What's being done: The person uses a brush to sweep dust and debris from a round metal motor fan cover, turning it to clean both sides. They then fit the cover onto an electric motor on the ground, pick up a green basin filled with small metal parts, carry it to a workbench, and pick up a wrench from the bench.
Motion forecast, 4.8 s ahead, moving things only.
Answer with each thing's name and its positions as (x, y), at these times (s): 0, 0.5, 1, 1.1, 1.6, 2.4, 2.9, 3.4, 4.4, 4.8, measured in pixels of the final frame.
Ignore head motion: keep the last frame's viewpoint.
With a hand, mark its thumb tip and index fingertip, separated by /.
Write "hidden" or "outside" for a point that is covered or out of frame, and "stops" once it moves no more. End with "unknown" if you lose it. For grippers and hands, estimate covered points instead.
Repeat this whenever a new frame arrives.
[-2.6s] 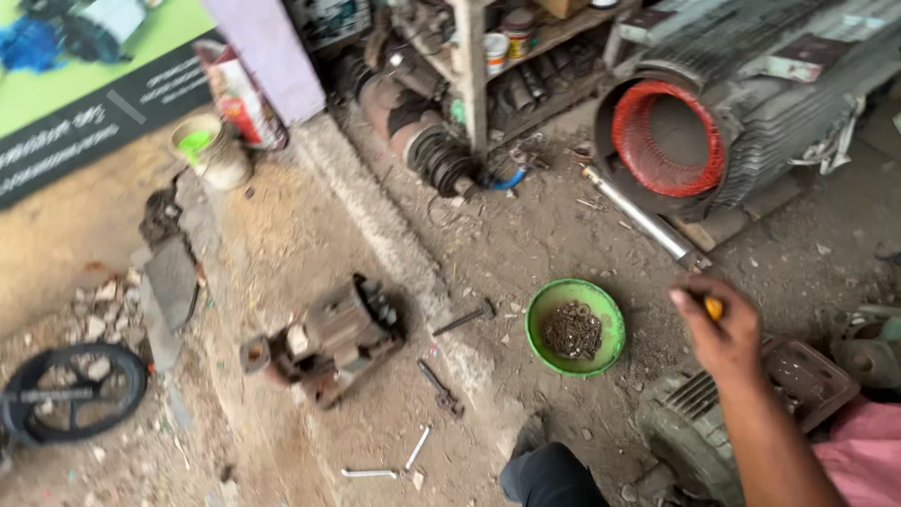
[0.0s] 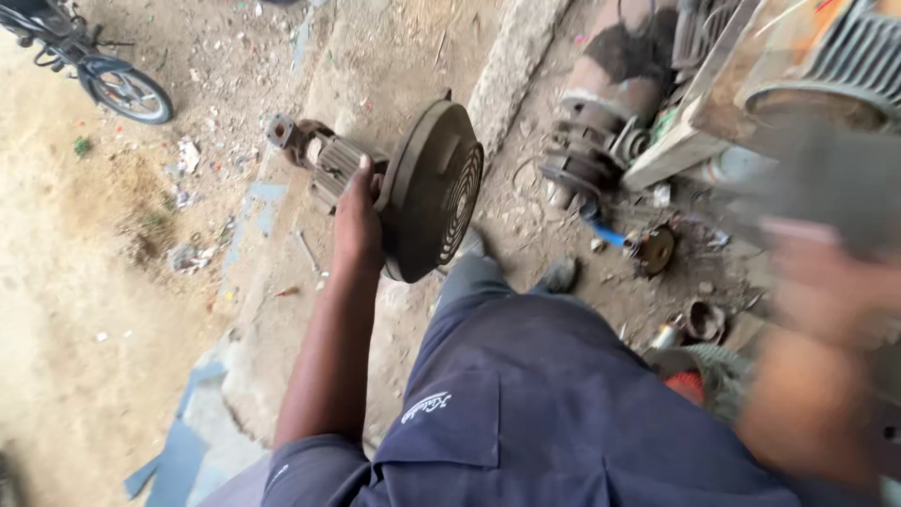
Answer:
round metal fan cover: (431, 190) (442, 171) (413, 192) (419, 152) (384, 114) (367, 160) (393, 187) (460, 159) hidden hidden
dark grey rag: (831, 183) (450, 58) (431, 105) (389, 240) (451, 211) (420, 169) (402, 59) (504, 261) outside outside
left hand: (364, 164)/(399, 168) (377, 149)/(426, 170) (343, 170)/(389, 170) (334, 166)/(386, 169) (330, 99)/(352, 108) (311, 158)/(330, 158) (345, 197)/(345, 227) (439, 177)/(428, 222) (458, 251)/(445, 273) unknown
right hand: (781, 192)/(850, 145) (441, 87)/(451, 84) (422, 131)/(431, 107) (406, 256)/(409, 236) (453, 244)/(438, 227) (402, 173)/(411, 140) (419, 84)/(411, 54) (499, 219)/(472, 219) outside outside

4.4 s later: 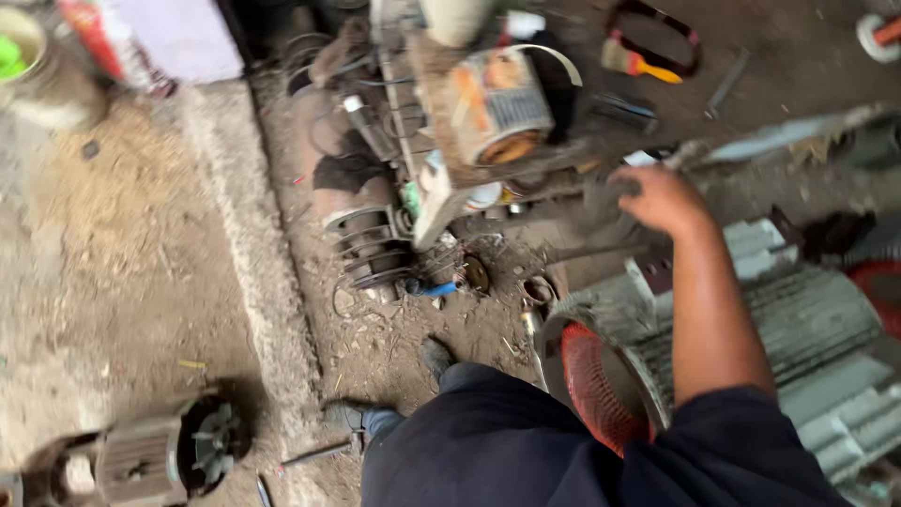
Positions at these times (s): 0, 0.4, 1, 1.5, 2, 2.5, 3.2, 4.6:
round metal fan cover: hidden hidden (413, 471) (478, 441) (430, 395) (420, 353) (427, 322) (382, 477)
dark grey rag: (608, 208) (591, 94) hidden hidden hidden hidden hidden hidden
right hand: (621, 204)/(614, 180) (621, 82)/(637, 57) (507, 255)/(485, 239) (502, 197)/(488, 189) (426, 324)/(434, 322) (438, 331)/(433, 328) (431, 313)/(436, 312) outside/(413, 479)

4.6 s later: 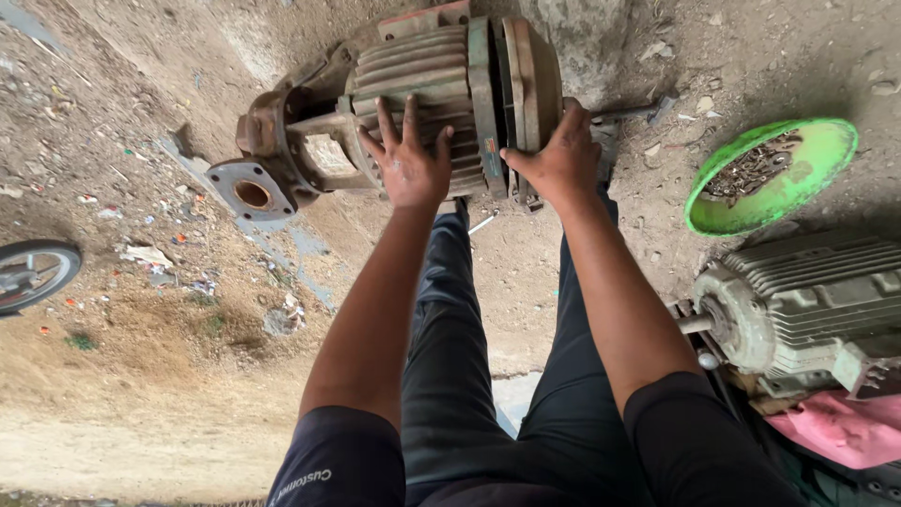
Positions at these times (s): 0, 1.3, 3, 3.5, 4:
round metal fan cover: (532, 99) (534, 96) (467, 94) (390, 92) (363, 74)
left hand: (450, 132)/(412, 93) (450, 106)/(410, 65) unknown
right hand: (508, 154)/(567, 102) (498, 124)/(567, 63) (438, 119)/(481, 50) (403, 117)/(409, 78) (364, 110)/(389, 85)

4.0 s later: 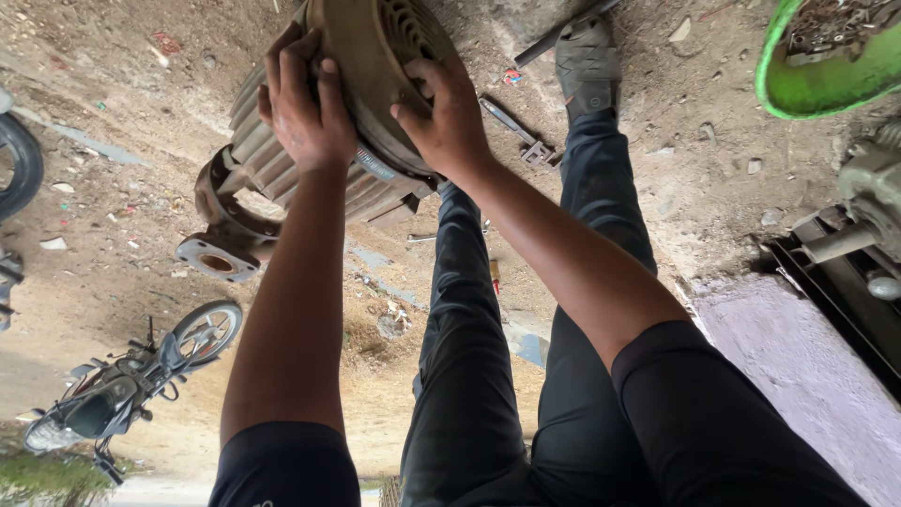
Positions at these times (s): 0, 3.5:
round metal fan cover: (383, 73) (401, 101)
right hand: (397, 108)/(411, 73) (456, 71)/(438, 90)

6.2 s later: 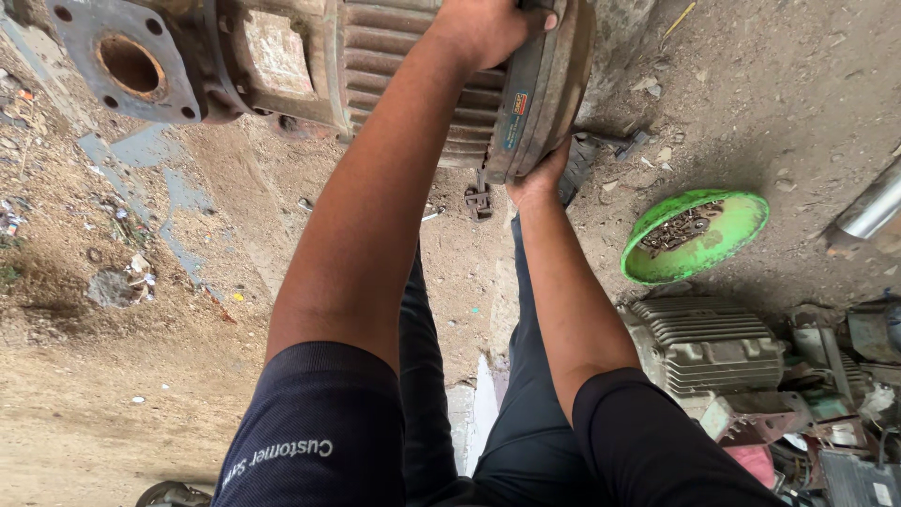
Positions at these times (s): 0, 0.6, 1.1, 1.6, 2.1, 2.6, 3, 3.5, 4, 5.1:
round metal fan cover: (555, 87) (531, 93) (419, 98) (303, 31) (290, 10) (423, 98) (351, 83) (413, 93) (374, 74) (486, 114)
right hand: (582, 110)/(533, 86) (560, 110)/(514, 80) (459, 119)/(432, 99) (360, 96)/(350, 86) (352, 68)/(348, 62) (478, 123)/(479, 92) (424, 149)/(472, 90) (460, 143)/(491, 90) (407, 136)/(448, 68) (532, 166)/(585, 107)

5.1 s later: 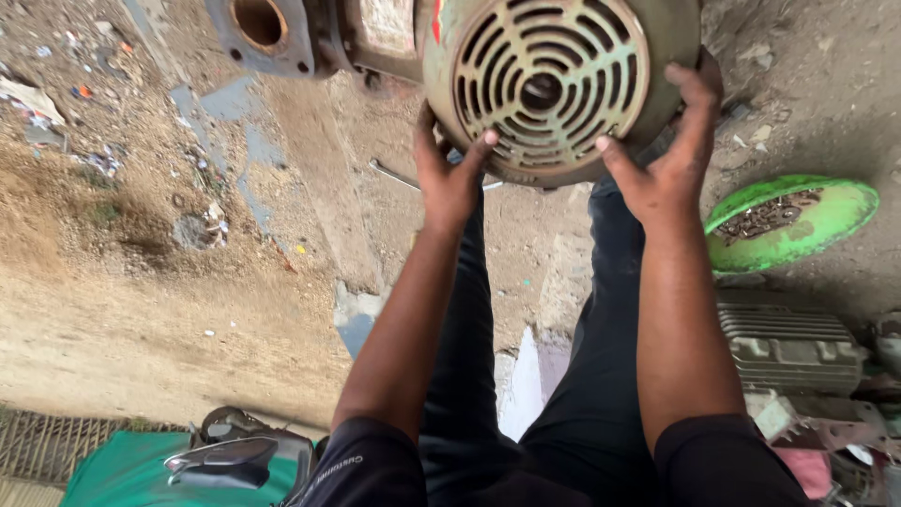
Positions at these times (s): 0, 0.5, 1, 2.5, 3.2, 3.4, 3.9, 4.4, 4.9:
round metal fan cover: (556, 77) (537, 66) (492, 70) hidden hidden hidden hidden hidden hidden
small oil bottle with red nozzle: (403, 259) (403, 259) (403, 259) (403, 259) (403, 259) (403, 273) (410, 258) (470, 219) (385, 247)
silver wrench: (394, 175) (394, 175) (394, 175) (394, 175) (417, 190) (418, 190) (461, 154) (430, 148) (417, 132)
silver wrench: (493, 186) (493, 186) (493, 186) (493, 186) (493, 186) (493, 186) (493, 186) (441, 156) (458, 173)
left hand: (488, 137)/(431, 102) (480, 128)/(415, 91) (445, 100)/(349, 35) (261, 197)/(234, 176) (342, 144)/(351, 125) (313, 124)/(323, 113) (392, 74)/(387, 48) (374, 66)/(366, 43) (342, 23)/(350, 12)
right hand: (601, 137)/(669, 74) (573, 126)/(651, 61) (568, 128)/(652, 69) (481, 194)/(495, 181) (347, 277)/(377, 287) (331, 264)/(359, 279) (348, 215)/(354, 206) (437, 197)/(459, 165) (323, 194)/(337, 165)

